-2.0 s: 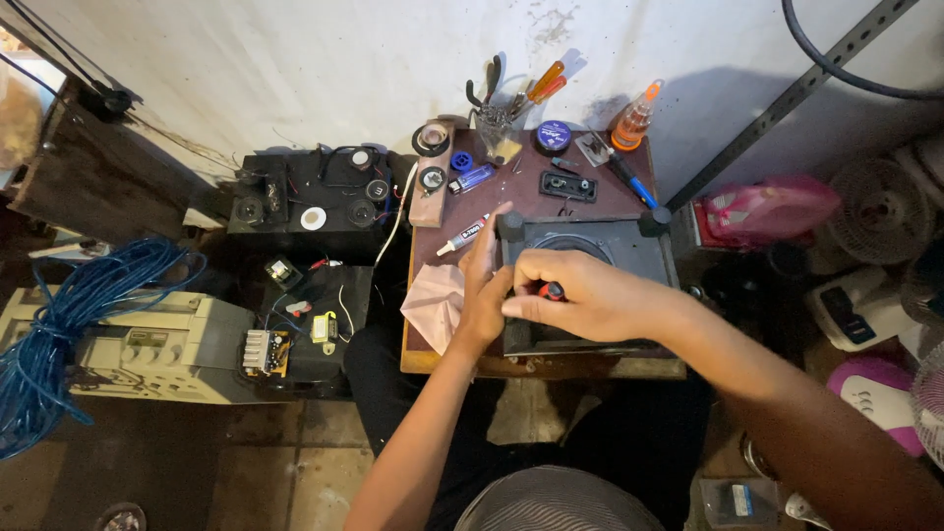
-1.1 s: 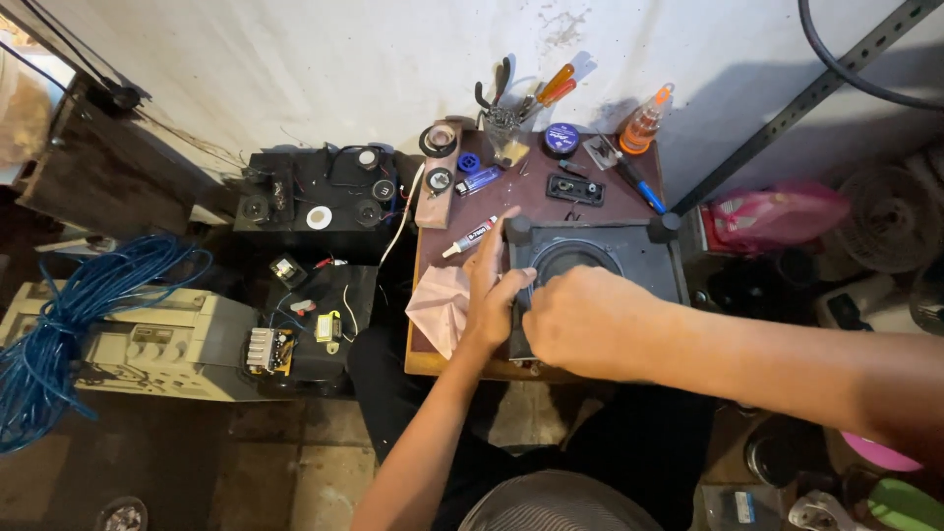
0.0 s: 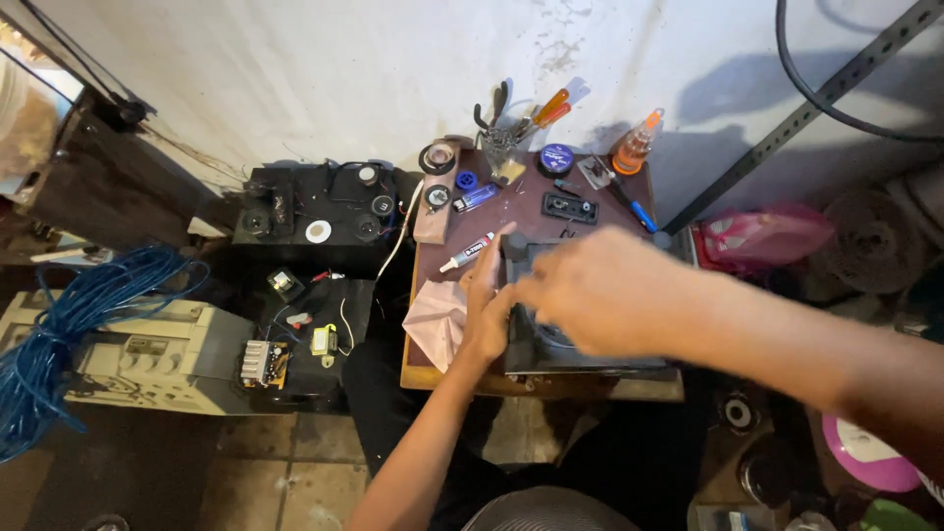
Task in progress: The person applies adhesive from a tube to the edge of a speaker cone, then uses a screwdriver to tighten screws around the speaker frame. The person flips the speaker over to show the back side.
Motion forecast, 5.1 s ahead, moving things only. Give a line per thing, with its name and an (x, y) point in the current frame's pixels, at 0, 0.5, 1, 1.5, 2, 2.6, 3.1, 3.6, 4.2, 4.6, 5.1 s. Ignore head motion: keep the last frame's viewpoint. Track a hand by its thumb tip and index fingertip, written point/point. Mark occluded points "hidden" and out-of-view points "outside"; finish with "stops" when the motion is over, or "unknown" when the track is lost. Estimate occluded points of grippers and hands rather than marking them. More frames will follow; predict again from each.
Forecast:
red-handled screwdriver: hidden (553, 258) hidden hidden hidden hidden (621, 328) (621, 328) hidden hidden hidden
right hand: (547, 313)/(545, 297) (557, 264)/(564, 251) (549, 258)/(558, 257) (539, 266)/(544, 273) (550, 274)/(534, 245) (559, 268)/(568, 259) (635, 331)/(644, 331) (635, 329)/(648, 330) (636, 346)/(626, 325) (625, 337)/(621, 339) (635, 340)/(644, 348)

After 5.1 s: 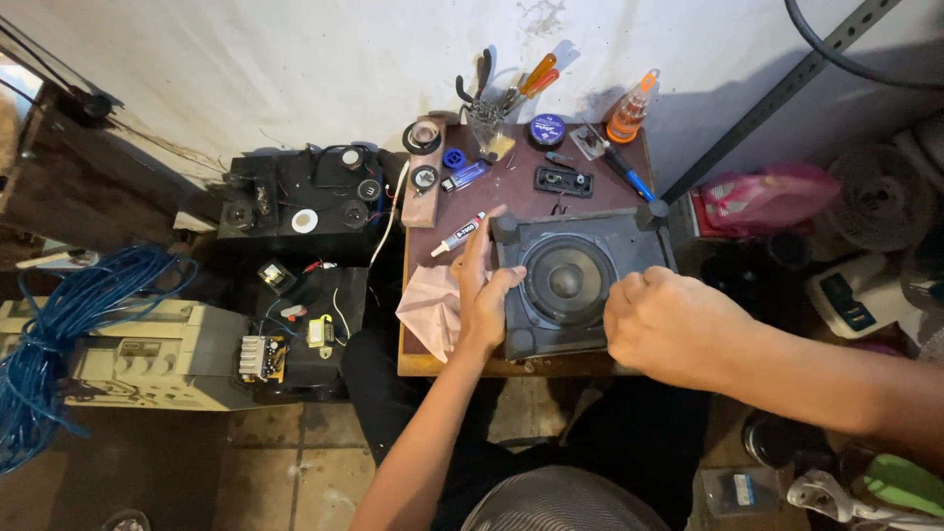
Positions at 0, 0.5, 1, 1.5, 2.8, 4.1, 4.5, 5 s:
right hand: (635, 318)/(644, 326) (639, 309)/(648, 318) (639, 299)/(646, 306) (621, 219)/(627, 229) (609, 237)/(622, 247) (550, 303)/(558, 311) (544, 326)/(550, 330) (538, 318)/(552, 338)

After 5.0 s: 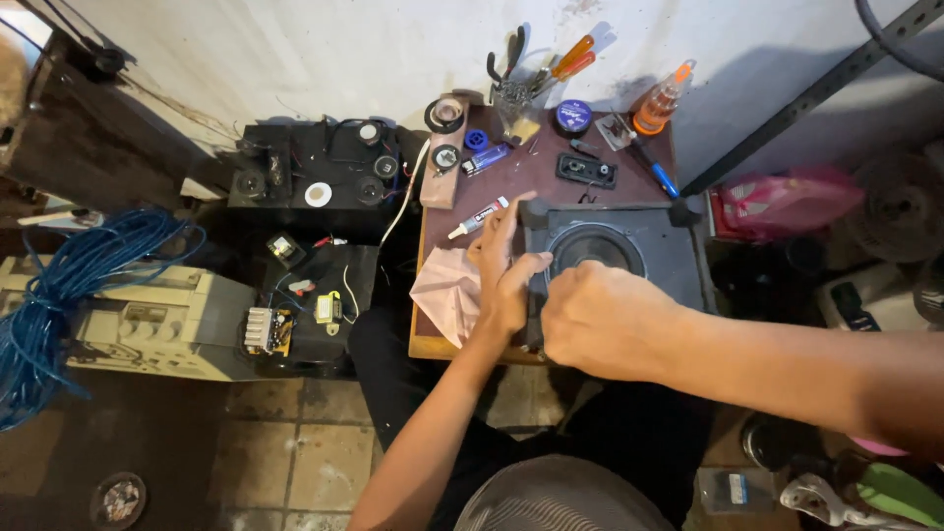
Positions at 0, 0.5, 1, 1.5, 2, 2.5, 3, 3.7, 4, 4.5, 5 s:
dark gray speaker box: (615, 276) (620, 275) (618, 278) (615, 277) (616, 277) (614, 279) (625, 281) (636, 273) (599, 284) (608, 277) (612, 319)
red-handled screwdriver: hidden hidden hidden hidden hidden hidden hidden (685, 194) (652, 199) stops
left hand: (549, 262)/(532, 194) (553, 265)/(534, 190) (551, 260)/(531, 188) (548, 261)/(530, 190) (542, 268)/(529, 195) (540, 270)/(528, 194) (553, 264)/(536, 191) (566, 249)/(546, 185) (558, 251)/(545, 189) (561, 263)/(546, 190) (558, 308)/(537, 226)
right hand: (566, 308)/(579, 329) (574, 311)/(583, 324) (576, 210)/(585, 227) (577, 204)/(572, 219) (552, 233)/(567, 246) (551, 228)/(574, 247) (590, 221)/(604, 219) (651, 207)/(652, 205) (645, 205)/(642, 206) (659, 221)/(656, 206) (683, 230)/(666, 222)

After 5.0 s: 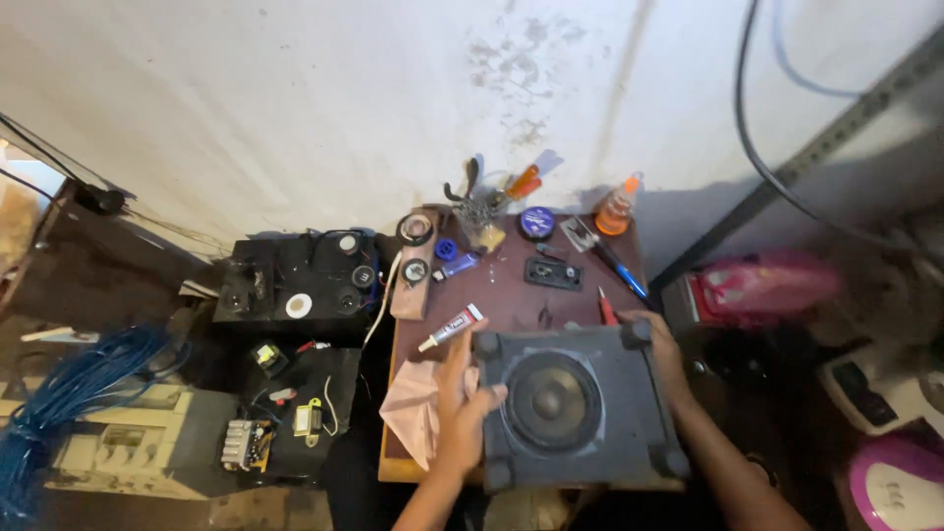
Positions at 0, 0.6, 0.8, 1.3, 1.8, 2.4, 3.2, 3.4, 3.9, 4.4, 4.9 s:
dark gray speaker box: (575, 404) (569, 364) (565, 360) (568, 349) (569, 361) (566, 352) (568, 351) (568, 351) (592, 372) (558, 370) (540, 357)
red and black speaker wires: hidden hidden hidden hidden hidden hidden hidden hidden (600, 277) (566, 326) (552, 307)
left hand: (504, 393)/(485, 317) (497, 359)/(480, 291) (495, 353)/(480, 288) (511, 365)/(488, 287) (572, 399)/(571, 300) (435, 349)/(432, 323) (481, 337)/(492, 344) (470, 337)/(475, 329) (481, 382)/(462, 308) (461, 342)/(465, 308) (451, 328)/(468, 305)
right hand: (644, 314)/(629, 307) (644, 299)/(645, 279) (639, 295)/(640, 276) (629, 307)/(631, 288) (636, 277)/(637, 261) (646, 317)/(645, 301) (634, 380)/(625, 370) (631, 382)/(621, 373) (638, 411)/(624, 402) (650, 406)/(632, 398) (655, 380)/(633, 372)

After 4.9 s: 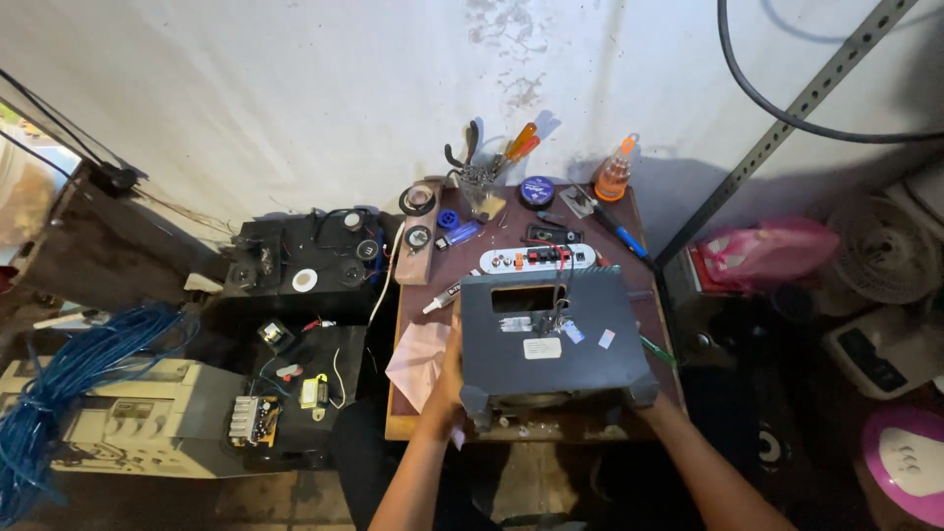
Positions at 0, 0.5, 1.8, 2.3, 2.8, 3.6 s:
dark gray speaker box: (552, 339) (551, 343) (559, 358) stops
red and black speaker wires: (562, 286) (561, 294) (567, 304) (653, 334) (603, 355) (587, 336)
left hand: (457, 312)/(474, 286) (456, 336)/(455, 315) (565, 332)/(549, 315) (607, 353)/(613, 333) (539, 356)/(566, 325) (542, 331)/(565, 331)
right hand: (671, 359)/(648, 351) (643, 338)/(618, 333) (649, 328)/(644, 305) (682, 336)/(705, 299) (604, 361)/(597, 344) (608, 342)/(604, 338)

